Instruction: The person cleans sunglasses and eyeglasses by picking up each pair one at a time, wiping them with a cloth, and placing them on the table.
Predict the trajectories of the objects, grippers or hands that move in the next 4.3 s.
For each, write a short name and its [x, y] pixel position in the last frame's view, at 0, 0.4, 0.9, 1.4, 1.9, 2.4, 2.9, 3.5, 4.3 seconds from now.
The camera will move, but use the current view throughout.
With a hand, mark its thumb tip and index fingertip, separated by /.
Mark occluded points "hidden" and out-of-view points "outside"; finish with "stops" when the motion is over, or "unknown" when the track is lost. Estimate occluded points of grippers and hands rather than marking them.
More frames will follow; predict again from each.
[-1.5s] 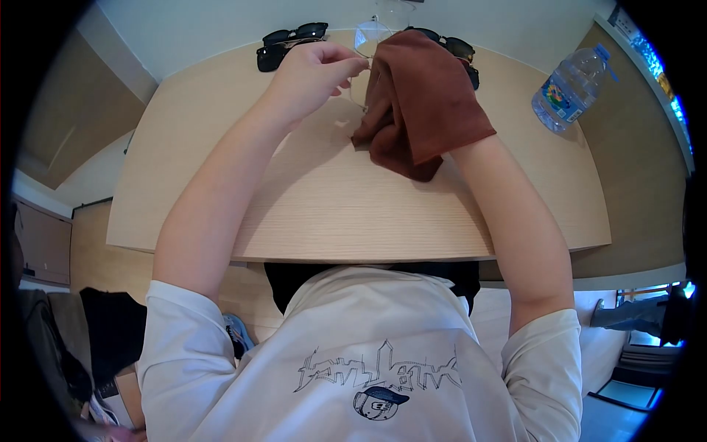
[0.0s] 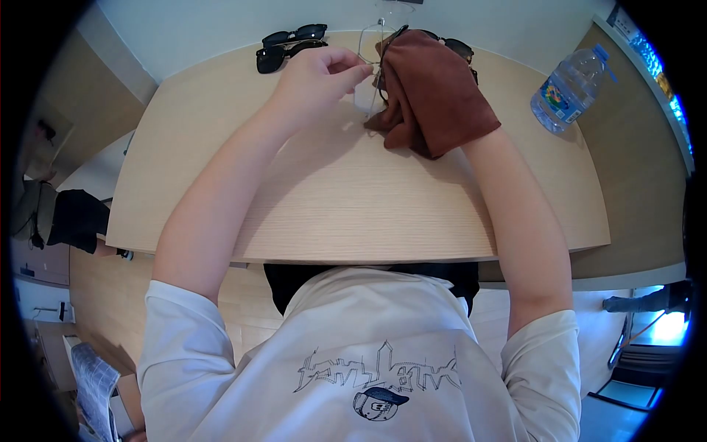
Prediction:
thin metal-framed clear eyeglasses: [372, 66] [373, 66] [375, 68] [369, 59] [357, 43] [346, 46] [383, 87] [388, 82] [376, 71]
left hand: [370, 70]/[362, 74] [371, 67]/[365, 73] [372, 70]/[366, 75] [362, 56]/[357, 62] [347, 41]/[349, 48] [335, 45]/[334, 54] [378, 86]/[375, 92] [377, 80]/[373, 88] [364, 66]/[360, 74]
right hand: [399, 117]/[404, 83] [388, 98]/[401, 69] [394, 103]/[394, 72] [399, 123]/[384, 89] [401, 122]/[409, 112] [395, 93]/[396, 80] [401, 120]/[389, 82] [402, 89]/[397, 69] [398, 95]/[398, 65]

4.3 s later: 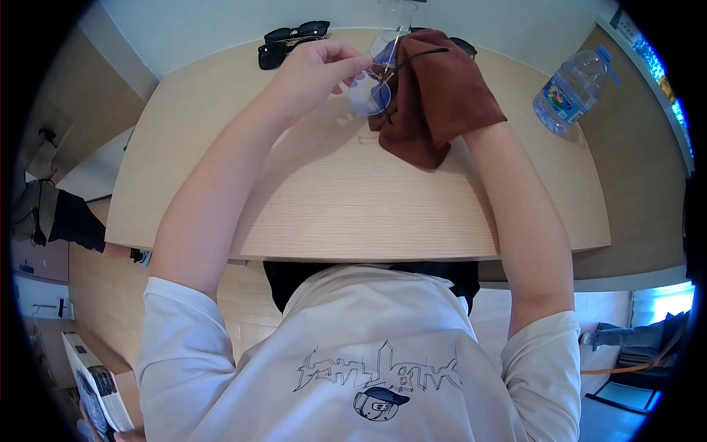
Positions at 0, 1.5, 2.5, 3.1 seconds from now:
brown cleaning cloth: [437, 97] [414, 121] stops
right hand: [402, 92]/[402, 62] [373, 85]/[356, 100] [386, 79]/[367, 89] [386, 72]/[365, 85]

